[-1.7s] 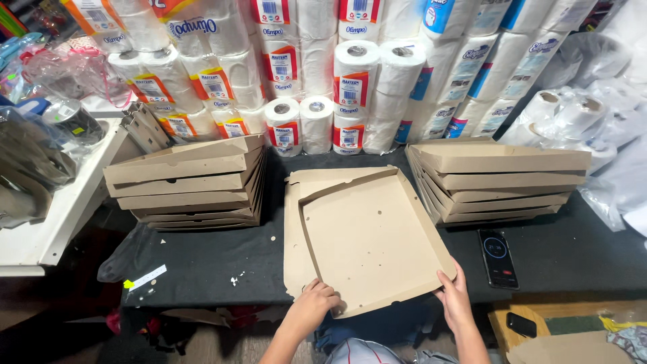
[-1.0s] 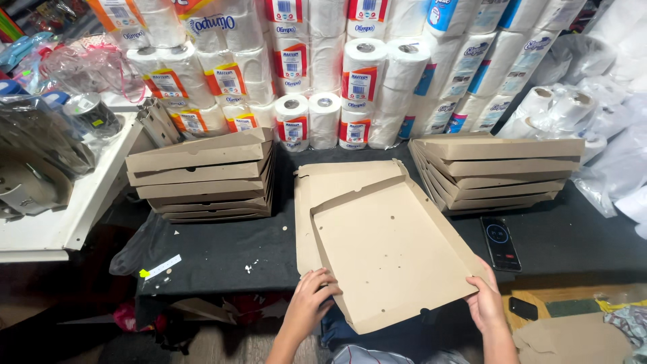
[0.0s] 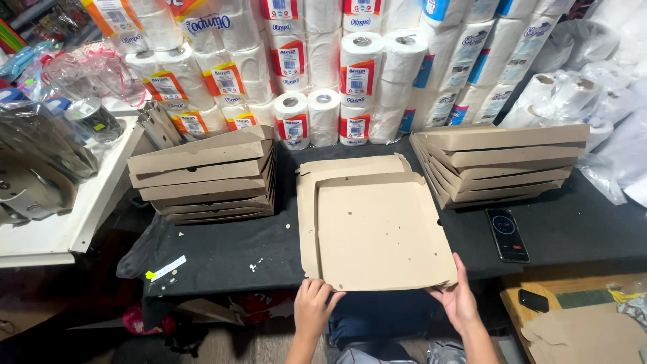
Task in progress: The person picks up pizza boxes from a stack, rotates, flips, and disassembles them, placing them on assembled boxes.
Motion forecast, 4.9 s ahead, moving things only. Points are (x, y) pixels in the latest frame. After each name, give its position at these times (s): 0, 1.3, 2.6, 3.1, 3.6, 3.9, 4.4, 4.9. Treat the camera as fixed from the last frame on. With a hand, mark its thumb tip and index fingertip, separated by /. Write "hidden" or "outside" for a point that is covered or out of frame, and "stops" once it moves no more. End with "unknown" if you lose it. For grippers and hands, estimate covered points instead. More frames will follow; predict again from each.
left hand: (345, 292)/(329, 294) (358, 296)/(359, 299) (357, 302)/(368, 301) (359, 305)/(373, 306) (355, 305)/(369, 305) (343, 305)/(366, 308) (358, 306)/(361, 307) (360, 308)/(362, 310)
right hand: (460, 266)/(454, 252) (413, 284)/(419, 272) (410, 288)/(410, 285) (400, 298)/(400, 285) (396, 300)/(389, 296) (398, 296)/(393, 293) (397, 296)/(392, 294) (391, 301)/(391, 292)

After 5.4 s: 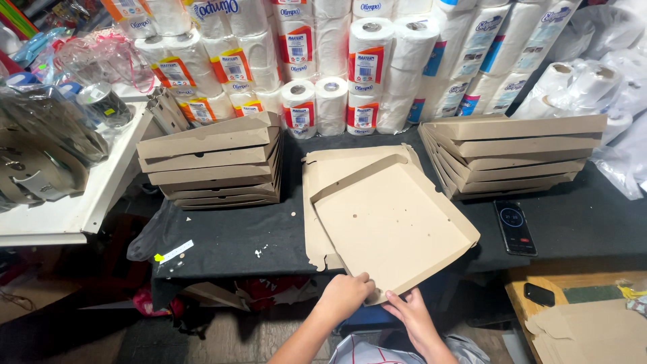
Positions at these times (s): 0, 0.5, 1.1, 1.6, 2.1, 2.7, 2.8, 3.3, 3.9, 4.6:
brown cardboard pizza box: (392, 226) (394, 230) (382, 242) (388, 239) (394, 224) (389, 218) (388, 217) (384, 221) (392, 225) (405, 238)
left hand: (356, 293)/(360, 294) (370, 289)/(362, 286) (325, 281)/(331, 261) (323, 295)/(324, 294) (340, 286)/(344, 290) (362, 291)/(363, 291) (365, 291)/(365, 292) (368, 290)/(368, 292) (379, 319)/(373, 291) (312, 250)/(320, 249)
right hand: (389, 292)/(396, 280) (408, 294)/(408, 277) (441, 287)/(437, 267) (463, 267)/(461, 259) (458, 273)/(467, 259) (405, 276)/(435, 260) (404, 274)/(435, 259) (406, 279)/(432, 261) (422, 283)/(435, 265) (464, 284)/(447, 261)

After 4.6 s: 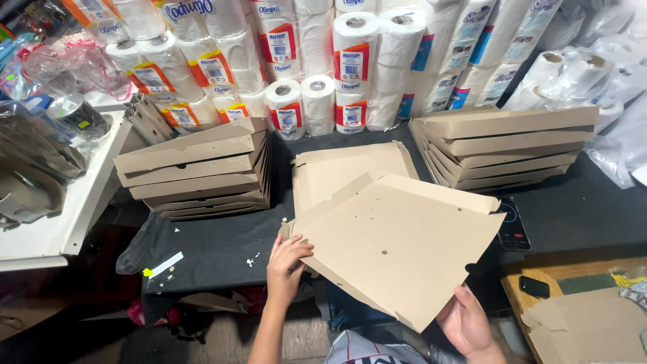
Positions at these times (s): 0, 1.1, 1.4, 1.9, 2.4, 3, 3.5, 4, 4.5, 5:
brown cardboard pizza box: (396, 245) (373, 179) (367, 199) (368, 199) (385, 200) stops
brown cardboard pizza box: (505, 121) (505, 121) (505, 121) (505, 121) (505, 121) (505, 121) (526, 114) (464, 167) (363, 211) (364, 214)
left hand: (303, 259)/(311, 257) (308, 227)/(296, 233) (307, 232)/(290, 225) (310, 231)/(299, 221) (361, 215)/(370, 203) (466, 148)/(463, 119) (455, 139)/(479, 125) (402, 245)/(418, 240) (381, 285)/(388, 278) (372, 291)/(383, 285)
right hand: (457, 286)/(440, 263) (435, 235)/(436, 233) (425, 239)/(426, 237) (422, 235)/(434, 227) (440, 259)/(456, 232) (440, 297)/(444, 271) (445, 305)/(446, 281) (428, 296)/(425, 270) (395, 275)/(387, 268) (401, 263)/(397, 256)

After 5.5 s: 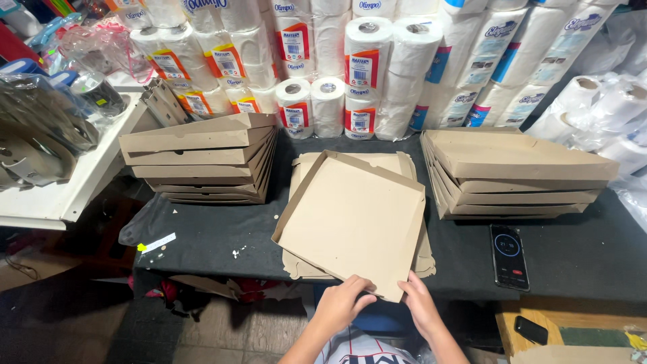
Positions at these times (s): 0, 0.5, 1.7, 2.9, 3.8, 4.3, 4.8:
brown cardboard pizza box: (354, 222) (368, 231) (374, 229) (365, 225) (357, 220) (356, 222) (364, 235)
left hand: (375, 297)/(370, 292) (300, 295)/(310, 291) (338, 288)/(337, 281) (306, 300)/(309, 294) (354, 295)/(354, 297) (349, 291)/(359, 298) (317, 284)/(316, 283)
right hand: (399, 281)/(392, 266) (439, 265)/(430, 256) (408, 275)/(405, 276) (455, 256)/(427, 241) (383, 271)/(419, 241) (394, 271)/(420, 242) (427, 263)/(433, 240)

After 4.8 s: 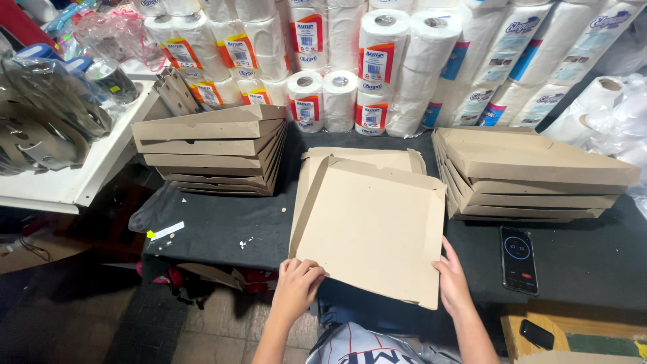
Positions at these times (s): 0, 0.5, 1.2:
brown cardboard pizza box: (371, 231) (382, 237) (382, 219)
left hand: (323, 277)/(322, 276) (321, 290)/(317, 290) (328, 279)/(332, 278)
right hand: (434, 261)/(441, 238) (456, 249)/(453, 241) (476, 261)/(472, 251)

